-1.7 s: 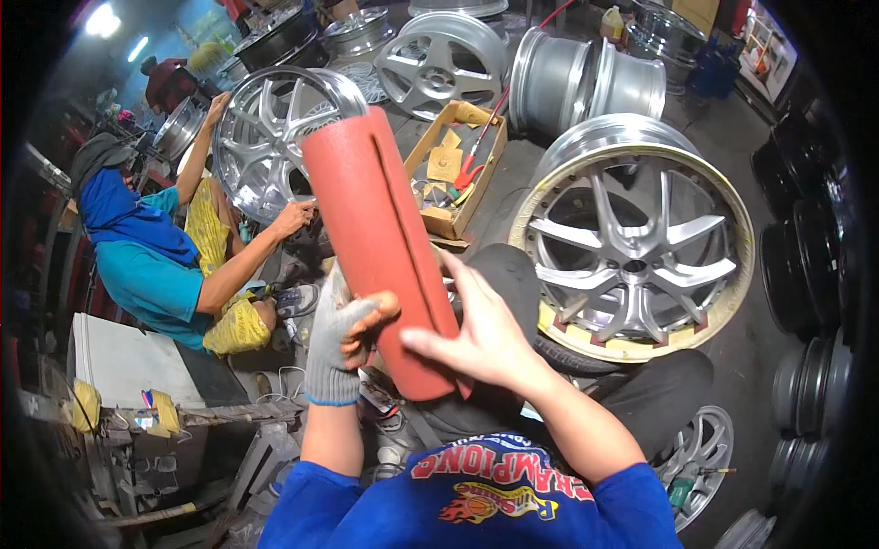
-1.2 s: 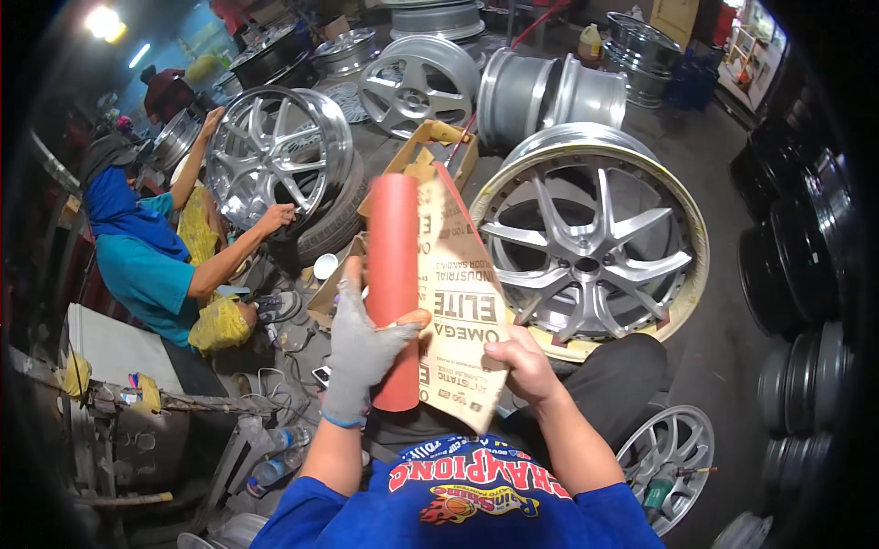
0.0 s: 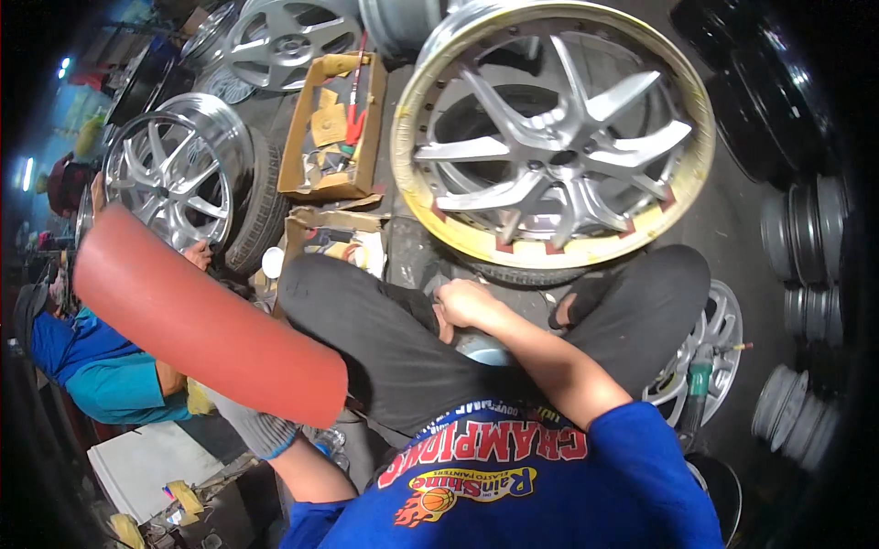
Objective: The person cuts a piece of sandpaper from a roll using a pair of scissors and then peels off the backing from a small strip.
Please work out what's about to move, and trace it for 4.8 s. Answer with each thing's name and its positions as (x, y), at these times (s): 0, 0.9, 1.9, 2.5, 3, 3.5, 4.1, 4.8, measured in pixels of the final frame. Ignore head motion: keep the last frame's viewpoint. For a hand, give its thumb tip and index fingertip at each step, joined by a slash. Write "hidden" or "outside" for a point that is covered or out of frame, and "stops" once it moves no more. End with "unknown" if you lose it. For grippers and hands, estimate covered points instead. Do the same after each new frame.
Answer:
red sandpaper roll: (206, 323) (238, 164) (510, 163) (253, 288) (338, 374) (348, 330) (357, 323) (364, 319)
metal scissors: hidden hidden hidden (337, 324) (444, 324) (443, 296) (518, 355) (511, 378)
left hand: (228, 354)/(203, 347) (456, 238)/(420, 186) (499, 266)/(423, 177) (266, 296)/(210, 305) (321, 391)/(266, 372) (408, 342)/(351, 269) (401, 315)/(353, 253) (434, 305)/(373, 236)
right hand: (441, 305)/(445, 304) (689, 312)/(692, 301) (677, 371)/(692, 361) (367, 393)/(364, 281) (443, 348)/(433, 296) (457, 328)/(448, 278) (521, 403)/(526, 349) (518, 417)/(515, 373)

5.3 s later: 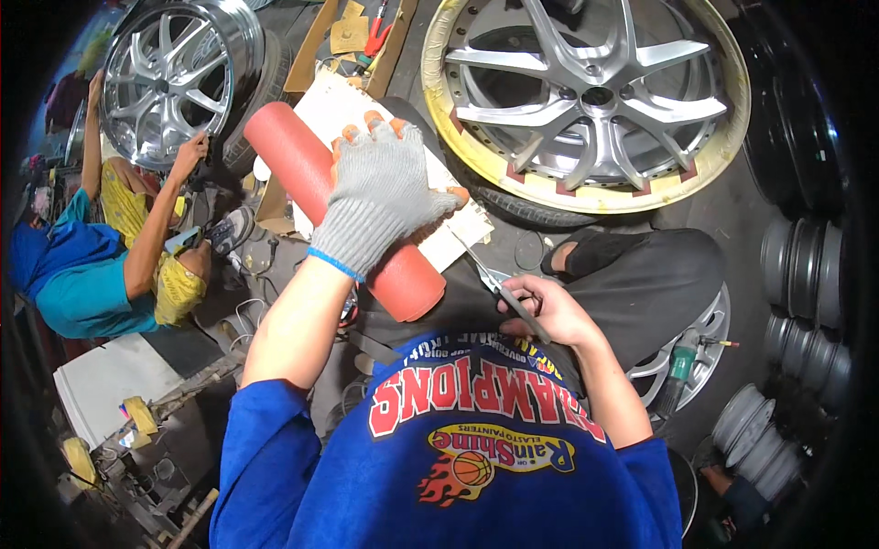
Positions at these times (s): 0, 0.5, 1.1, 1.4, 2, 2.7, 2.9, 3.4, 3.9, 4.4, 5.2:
metal scissors: (497, 285) (488, 276) (487, 276) (487, 274) (488, 275) (480, 276) (477, 274) stops
right hand: (505, 335)/(499, 294) (493, 325)/(492, 281) (489, 322)/(486, 276) (494, 304)/(485, 276) (497, 294)/(486, 277) (485, 312)/(477, 280) (483, 315)/(476, 283) (479, 323)/(477, 284) stops

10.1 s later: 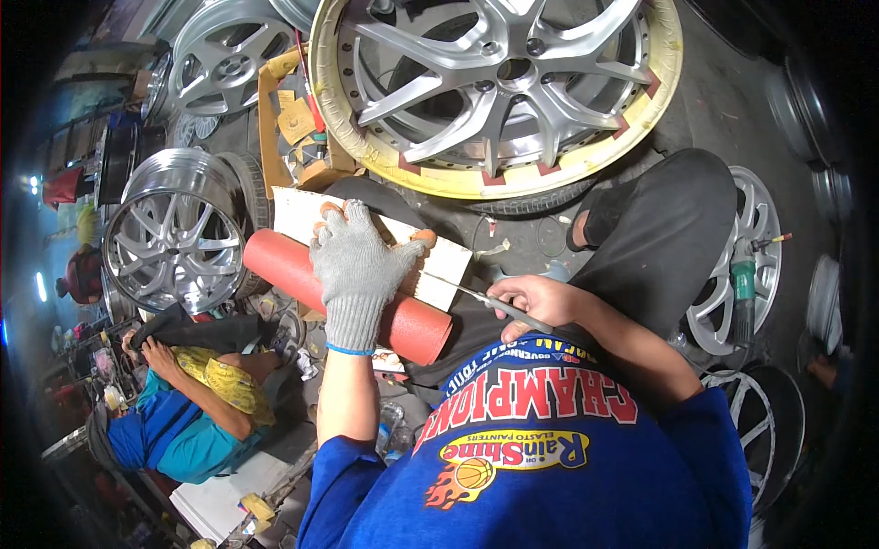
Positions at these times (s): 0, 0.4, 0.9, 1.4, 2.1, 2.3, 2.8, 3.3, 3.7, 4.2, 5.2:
red sandpaper roll: (353, 280) (354, 279) (354, 280) (353, 280) (355, 280) (356, 280) (356, 281) (356, 280) (357, 283) (355, 290) (401, 309)
metal scissors: (490, 301) (490, 301) (491, 302) (491, 301) (491, 302) (491, 302) (491, 301) (520, 296) (639, 343) (606, 345) (585, 335)
left hand: (422, 240)/(353, 211) (423, 241)/(352, 211) (425, 240)/(354, 211) (423, 240)/(356, 215) (420, 240)/(356, 218) (420, 240)/(357, 219) (414, 241)/(356, 216) (426, 238)/(358, 214) (420, 242)/(351, 212) (385, 256)/(373, 218) (381, 342)/(366, 318)
right hand: (503, 344)/(486, 304) (504, 344)/(486, 304) (507, 344)/(489, 302) (507, 346)/(492, 306) (504, 347)/(495, 314) (505, 348)/(496, 315) (505, 348)/(495, 314) (533, 346)/(538, 301) (676, 392)/(656, 346) (632, 369)/(626, 350) (464, 288)/(428, 267)

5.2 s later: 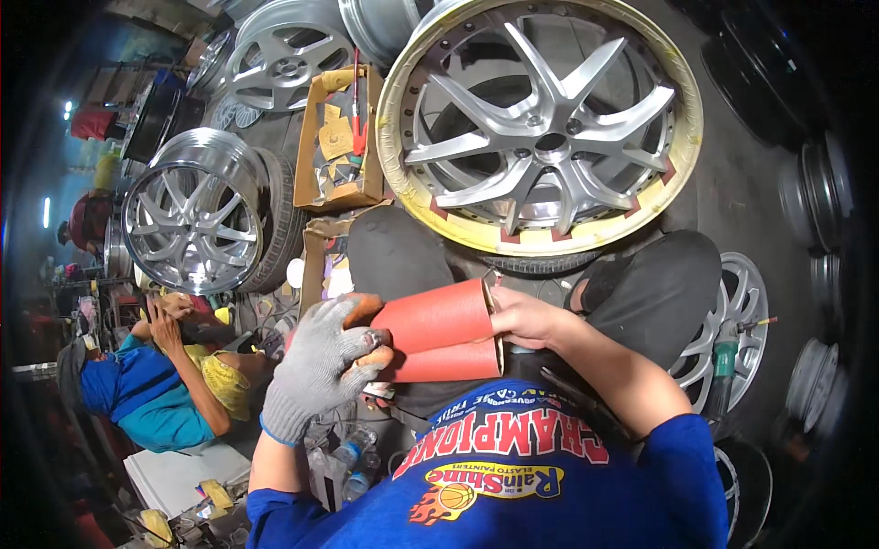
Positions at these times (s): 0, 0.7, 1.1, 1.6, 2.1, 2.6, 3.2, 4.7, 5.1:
red sandpaper roll: (412, 336) (432, 395) (451, 402) (458, 391) (442, 374) (436, 363) (439, 366) stops
left hand: (391, 361)/(380, 338) (406, 375)/(401, 320) (411, 408)/(435, 374) (442, 386)/(419, 329) (444, 331)/(443, 307) (444, 293)/(430, 300) (455, 297)/(453, 288) (455, 276)/(452, 290) (450, 278)/(450, 290)
right hand: (471, 329)/(441, 304) (515, 400)/(467, 372) (469, 358)/(459, 351) (454, 355)/(478, 348) (446, 313)/(457, 319) (462, 310)/(461, 300) (461, 307)/(462, 306) stops

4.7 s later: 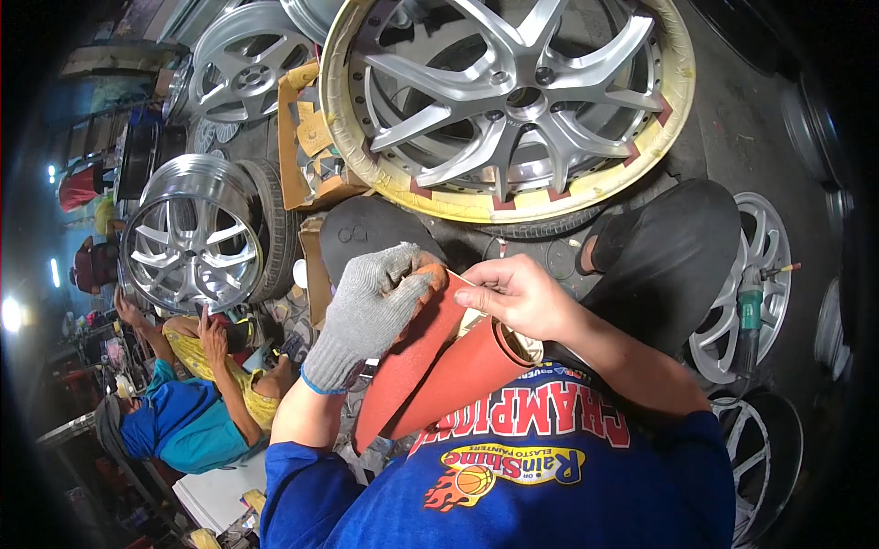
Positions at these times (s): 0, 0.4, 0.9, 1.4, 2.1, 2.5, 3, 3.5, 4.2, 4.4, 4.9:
red sandpaper roll: (437, 364) (438, 366) (437, 364) (439, 362) (440, 344) (438, 347) (434, 350) (433, 351) (434, 357) (429, 357) (438, 355)
left hand: (433, 268)/(433, 282) (429, 270)/(433, 281) (436, 283)/(431, 291) (438, 281)/(426, 292) (437, 252)/(425, 258) (439, 252)/(425, 264) (438, 262)/(435, 259) (438, 254)/(438, 248) (436, 273)/(421, 280) (442, 274)/(427, 280) (455, 272)/(445, 266)
right hand: (455, 298)/(451, 296) (454, 300)/(454, 300) (459, 290)/(456, 292) (460, 295)/(457, 295) (472, 251)/(465, 258) (473, 250)/(468, 258) (456, 257)/(463, 255) (454, 269)/(458, 268) (466, 270)/(470, 267) (456, 269)/(460, 256) (456, 256)/(459, 245)

